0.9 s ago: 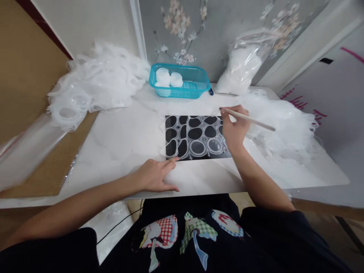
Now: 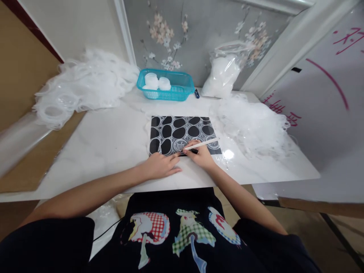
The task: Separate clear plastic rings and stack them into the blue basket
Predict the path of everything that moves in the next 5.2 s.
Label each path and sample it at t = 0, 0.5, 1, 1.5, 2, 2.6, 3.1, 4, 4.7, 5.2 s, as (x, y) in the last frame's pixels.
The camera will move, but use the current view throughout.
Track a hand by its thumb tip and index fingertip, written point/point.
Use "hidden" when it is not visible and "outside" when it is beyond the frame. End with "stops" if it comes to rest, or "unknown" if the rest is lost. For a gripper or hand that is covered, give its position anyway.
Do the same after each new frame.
white craft knife: (200, 145) (194, 155) (221, 142) (218, 145) (249, 132) (228, 141) (223, 142) (283, 95) (223, 118) (221, 111)
left hand: (180, 170)/(177, 160) (181, 176)/(176, 162) (192, 168)/(189, 159) (197, 164)/(194, 156) (198, 162)/(194, 155) (211, 158)/(209, 150) (211, 158)/(209, 150) (202, 163)/(204, 154) (150, 124)/(149, 126) (145, 112)/(142, 110)
right hand: (184, 150)/(183, 151) (194, 143)/(188, 143) (202, 146)/(202, 148) (201, 148)/(199, 149) (232, 127)/(229, 127) (216, 142)/(214, 143) (215, 143)/(212, 143) (267, 104)/(270, 104) (206, 125)/(206, 124) (205, 118)/(206, 119)

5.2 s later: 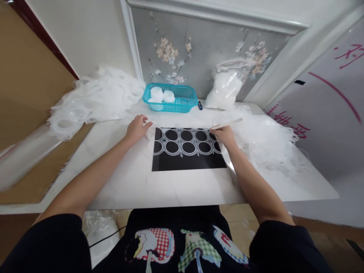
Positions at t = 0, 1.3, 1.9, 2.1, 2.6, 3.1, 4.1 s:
white craft knife: (226, 124) (171, 141) (181, 117) (195, 137) (191, 147) (187, 163) (223, 137)
left hand: (151, 124)/(148, 121) (155, 169)/(154, 164) (154, 170)/(153, 165) (159, 166)/(157, 163) (170, 169)/(169, 164) (170, 169)/(169, 165) (198, 199)/(210, 196)
right hand: (210, 130)/(211, 131) (158, 151)/(158, 153) (173, 126)/(169, 127) (180, 138)/(179, 141) (175, 153)/(175, 156) (176, 158)/(171, 160) (207, 136)/(206, 138)

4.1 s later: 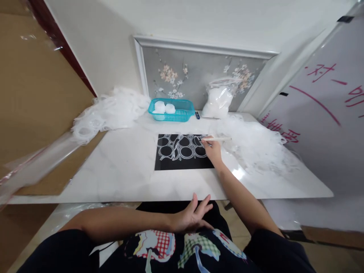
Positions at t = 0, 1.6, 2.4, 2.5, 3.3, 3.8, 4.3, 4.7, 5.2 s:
white craft knife: (216, 140) (215, 138) (209, 140) (201, 143) (201, 145) (201, 148) (236, 129) (216, 147) (216, 154)
left hand: (193, 190)/(207, 193) (192, 190)/(205, 194) (189, 190)/(208, 195) (195, 180)/(199, 173) (188, 170)/(185, 158) (188, 169)/(185, 157) (188, 174)/(185, 158) (202, 175)/(196, 164) (205, 173)/(200, 161)
right hand: (203, 140)/(202, 142) (204, 139)/(202, 143) (196, 143)/(196, 146) (189, 150)/(190, 152) (189, 151)/(190, 153) (190, 154)/(187, 155) (218, 131)/(214, 132) (203, 151)/(203, 154) (204, 154)/(201, 155)

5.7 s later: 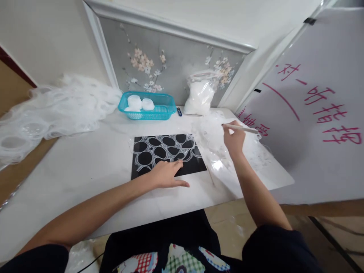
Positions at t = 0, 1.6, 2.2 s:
white craft knife: (241, 128) (266, 128) (246, 145)
left hand: (190, 184)/(183, 166) (201, 182)/(196, 165) (168, 134)/(164, 131)
right hand: (220, 130)/(217, 131) (249, 118)/(247, 122) (229, 136)/(228, 139)

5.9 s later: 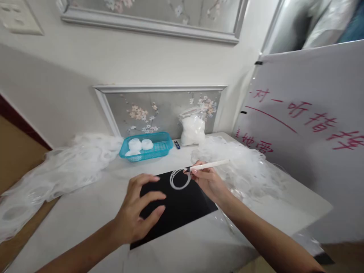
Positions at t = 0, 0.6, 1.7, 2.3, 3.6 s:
white craft knife: (208, 165) (172, 165) (173, 169) (171, 193) hidden
bunch of clear plastic rings: (180, 179) (150, 170) (145, 173) (122, 148) (134, 171)
left hand: (163, 198)/(166, 191) (152, 168)/(158, 171) (146, 181)/(144, 189) (127, 142)/(125, 146) (135, 185)/(137, 191)
right hand: (191, 170)/(194, 173) (152, 173)/(156, 175) (155, 175)/(158, 175) (174, 201)/(176, 204) (136, 163)/(133, 163)

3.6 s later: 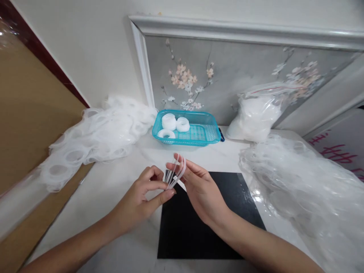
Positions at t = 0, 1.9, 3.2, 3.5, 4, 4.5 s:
bunch of clear plastic rings: (176, 173) (167, 120) stops
left hand: (173, 192)/(174, 198) (148, 203)/(153, 199) (148, 199)/(151, 197) (147, 198)/(150, 196) (146, 198)/(150, 196) (120, 178)/(125, 170)
right hand: (182, 165)/(175, 159) (166, 115)/(168, 115) (163, 117)/(164, 119) (167, 120)/(166, 121) (167, 125)/(168, 124) (167, 136)/(169, 135)

